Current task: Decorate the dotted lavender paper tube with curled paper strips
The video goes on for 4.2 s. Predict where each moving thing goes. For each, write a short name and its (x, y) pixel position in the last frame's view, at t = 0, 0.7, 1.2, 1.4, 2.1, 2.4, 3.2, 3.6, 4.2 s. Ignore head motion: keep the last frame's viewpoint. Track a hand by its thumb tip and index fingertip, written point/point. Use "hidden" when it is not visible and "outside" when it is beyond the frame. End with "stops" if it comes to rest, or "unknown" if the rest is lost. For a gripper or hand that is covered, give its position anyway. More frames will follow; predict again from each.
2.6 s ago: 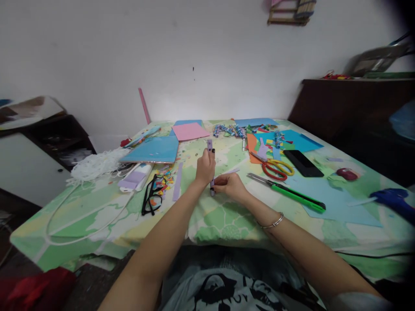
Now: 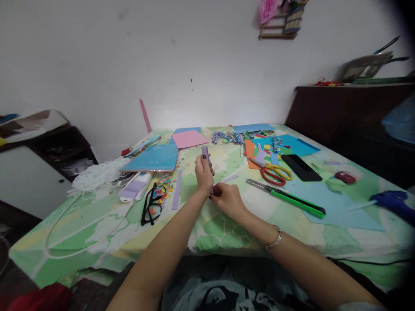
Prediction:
left hand: (206, 155)/(211, 157) (206, 155)/(208, 160) (214, 163)/(213, 167) (220, 172)/(217, 172) (217, 166)/(214, 159) (215, 165)/(208, 150) (201, 156)/(194, 146) stops

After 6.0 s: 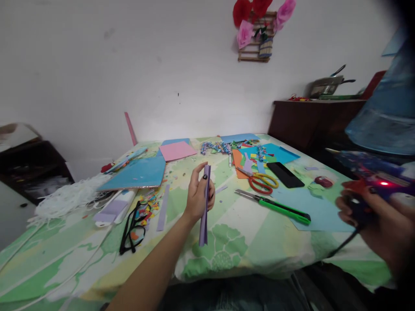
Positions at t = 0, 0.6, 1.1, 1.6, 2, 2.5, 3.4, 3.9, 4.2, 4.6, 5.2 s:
dotted lavender paper tube: (206, 205) (214, 212) (214, 212) (215, 213) (215, 212) (215, 212) (214, 210) (214, 210) (214, 209) (212, 208) (212, 206)
blue hot glue gun: (379, 192) (268, 201) (261, 197) (262, 197) (261, 199) (262, 200) (256, 208) (254, 208) (254, 208) (252, 213) (249, 218)
left hand: (208, 175)/(208, 164) (220, 186)/(222, 170) (221, 187)/(223, 171) (221, 187)/(223, 171) (220, 186)/(222, 170) (220, 186)/(222, 170) (218, 184)/(218, 168) (217, 183)/(219, 169) (217, 184)/(219, 169) (214, 182)/(214, 167) (212, 181)/(212, 166)
right hand: (349, 191)/(333, 189) (256, 218)/(250, 224) (252, 215)/(249, 228) (250, 214)/(248, 227) (249, 216)/(252, 233) (249, 217)/(252, 234) (246, 225)/(243, 229) unknown

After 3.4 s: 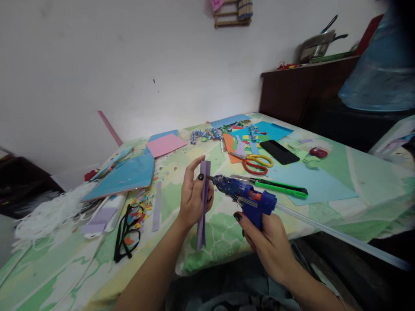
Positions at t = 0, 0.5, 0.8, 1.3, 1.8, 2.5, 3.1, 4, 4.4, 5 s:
dotted lavender paper tube: (203, 204) (203, 203) (202, 203) (201, 202) (201, 200) (198, 199) (195, 198) (191, 195) (189, 194) (184, 192)
blue hot glue gun: (246, 195) (245, 195) (244, 195) (242, 201) (239, 207) (235, 214) (230, 222) (222, 232) (218, 240) (213, 247)
left hand: (203, 174)/(203, 157) (203, 174)/(203, 158) (202, 175)/(203, 157) (198, 174)/(198, 156) (197, 173)/(196, 155) (192, 172)/(191, 154) (189, 171)/(187, 154) (184, 168)/(181, 153) (180, 166)/(178, 154) (176, 165)/(170, 154)

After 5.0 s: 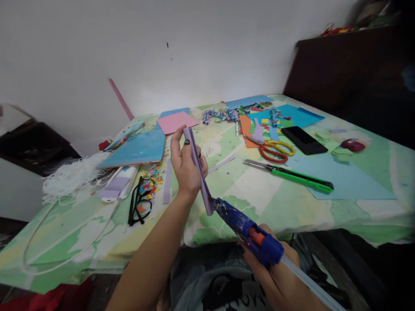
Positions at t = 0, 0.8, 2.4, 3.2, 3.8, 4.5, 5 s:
dotted lavender paper tube: (198, 170) (191, 166) (191, 167) (192, 171) (194, 172) (197, 173) (197, 174)
blue hot glue gun: (250, 233) (252, 237) (370, 179) stops
left hand: (192, 139)/(187, 127) (180, 139)/(172, 126) (177, 138)/(169, 126) (179, 142)/(172, 131) (184, 145)/(177, 134) (189, 145)/(185, 138) (192, 145)/(188, 139)

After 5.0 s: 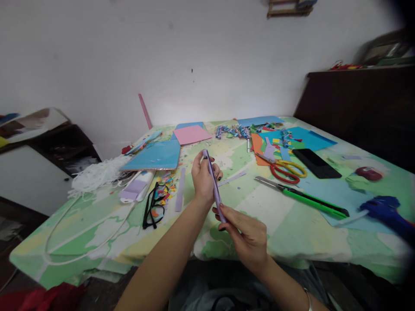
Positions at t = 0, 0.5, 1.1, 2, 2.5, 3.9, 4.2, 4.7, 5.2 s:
dotted lavender paper tube: (215, 186) (215, 186) (215, 184) (230, 173) (228, 172) (233, 176) stops
left hand: (211, 158)/(207, 153) (213, 158)/(207, 150) (214, 151)/(212, 145) (235, 174)/(234, 170) (233, 176)/(232, 170) (237, 182)/(233, 181) (238, 187)/(235, 178) (238, 186)/(237, 178) (239, 186)/(239, 177)
right hand: (225, 222)/(219, 207) (224, 224)/(222, 208) (223, 223)/(220, 211) (231, 192)/(230, 188) (231, 192)/(226, 189) (237, 153)/(227, 147) (233, 151)/(229, 145) (232, 149)/(229, 141) (237, 148)/(233, 142)

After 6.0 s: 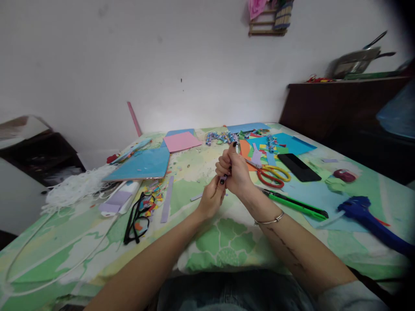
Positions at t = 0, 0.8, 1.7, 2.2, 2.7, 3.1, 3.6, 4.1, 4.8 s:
dotted lavender paper tube: (224, 175) (220, 174) (219, 180) (218, 182) (219, 182) (231, 173) (229, 174) (226, 172) (224, 174)
left hand: (224, 178)/(224, 187) (225, 177)/(227, 179) (222, 179)/(229, 181) (222, 178)/(229, 179) (224, 179)/(232, 179) (229, 198)/(229, 192) (228, 192)/(229, 189) (225, 190)/(226, 188) (228, 190)/(225, 188)
right hand: (232, 140)/(232, 162) (220, 156)/(217, 156) (218, 166)/(214, 162) (222, 160)/(217, 158) (225, 156)/(220, 158) (237, 148)/(234, 151) (237, 150)/(233, 152) (228, 163)/(225, 157) (225, 167)/(221, 160)

